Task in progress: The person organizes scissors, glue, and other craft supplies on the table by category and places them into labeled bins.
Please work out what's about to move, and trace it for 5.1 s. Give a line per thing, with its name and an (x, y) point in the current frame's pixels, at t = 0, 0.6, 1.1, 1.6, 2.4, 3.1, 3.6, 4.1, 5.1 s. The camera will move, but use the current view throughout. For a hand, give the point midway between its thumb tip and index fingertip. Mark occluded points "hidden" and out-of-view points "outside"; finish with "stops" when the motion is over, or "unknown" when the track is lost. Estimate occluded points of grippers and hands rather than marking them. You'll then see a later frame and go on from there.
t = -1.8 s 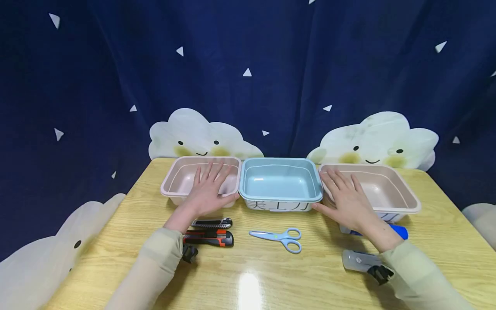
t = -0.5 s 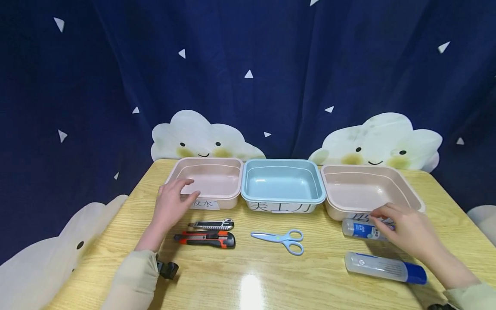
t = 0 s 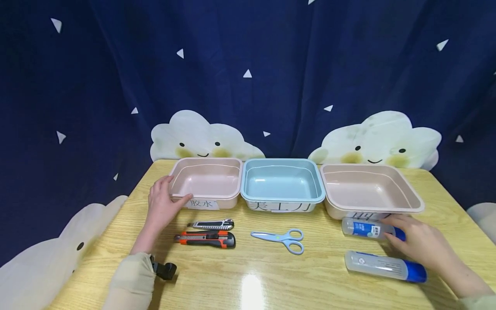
small glue bottle with blue and white label: (374, 230) (374, 230) (372, 231) (356, 228) (303, 195) (258, 179) (231, 177) (211, 178) (212, 183)
right hand: (383, 230) (382, 233) (381, 233) (366, 230) (315, 196) (269, 180) (242, 176) (222, 179) (221, 183)

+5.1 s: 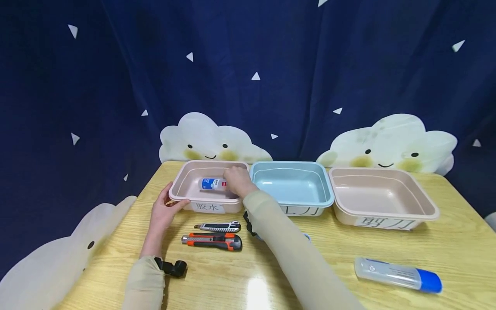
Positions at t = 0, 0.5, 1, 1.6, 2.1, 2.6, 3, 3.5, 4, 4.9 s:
right hand: (228, 185) (232, 186) (239, 176) (266, 178) (292, 187) (322, 199) (346, 220) (373, 255) (389, 271) (396, 275)

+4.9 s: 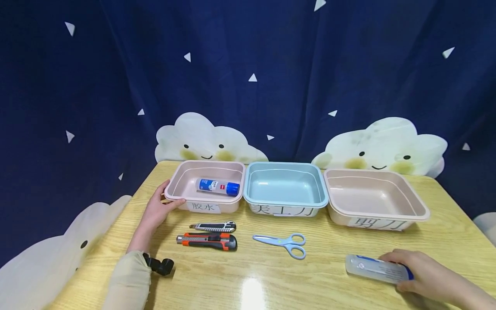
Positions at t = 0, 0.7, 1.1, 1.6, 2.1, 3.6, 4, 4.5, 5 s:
large clear glue bottle with blue cap: (385, 270) (361, 257) (344, 250) (313, 235) (280, 216) (220, 187) (213, 186) (211, 192) (213, 193)
right hand: (388, 274) (365, 260) (349, 250) (318, 236) (288, 217) (228, 187) (216, 185) (212, 190) (213, 190)

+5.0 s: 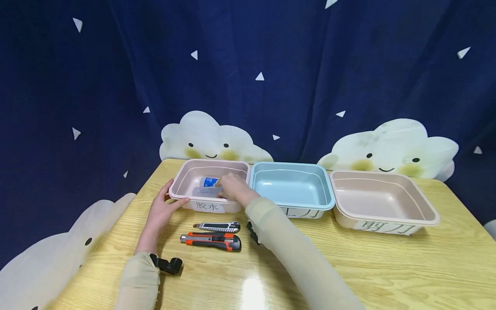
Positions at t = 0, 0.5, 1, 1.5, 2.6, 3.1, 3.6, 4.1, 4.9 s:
orange and black utility knife: (212, 241) (212, 241) (212, 241) (212, 241) (212, 241) (211, 240) (212, 242) (221, 237) (245, 208)
right hand: (218, 190) (222, 189) (222, 191) (230, 203) (224, 249) (224, 247) (229, 241) (241, 233) (267, 202)

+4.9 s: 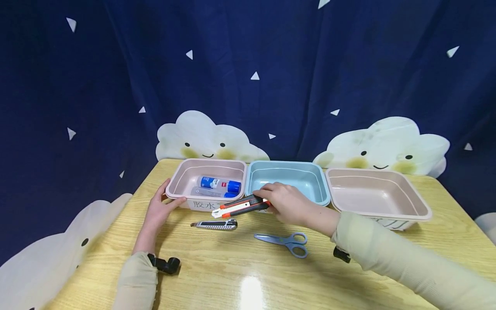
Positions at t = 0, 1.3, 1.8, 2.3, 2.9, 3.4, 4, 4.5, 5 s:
orange and black utility knife: (242, 206) (280, 179) (283, 184) stops
right hand: (264, 200) (292, 180) (295, 186) (296, 187) (273, 176) (245, 196) (227, 226) stops

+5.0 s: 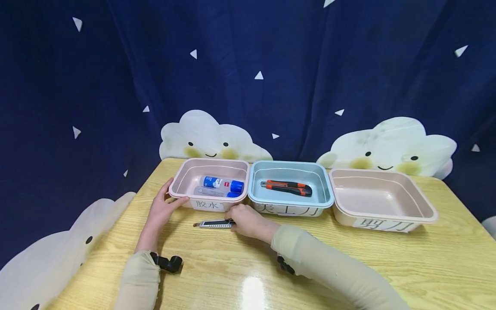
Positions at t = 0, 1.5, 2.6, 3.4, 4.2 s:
black and white utility knife: (217, 225) (239, 231) (263, 205) (281, 186) (286, 196)
right hand: (231, 225) (254, 230) (278, 205) (293, 188) (298, 196)

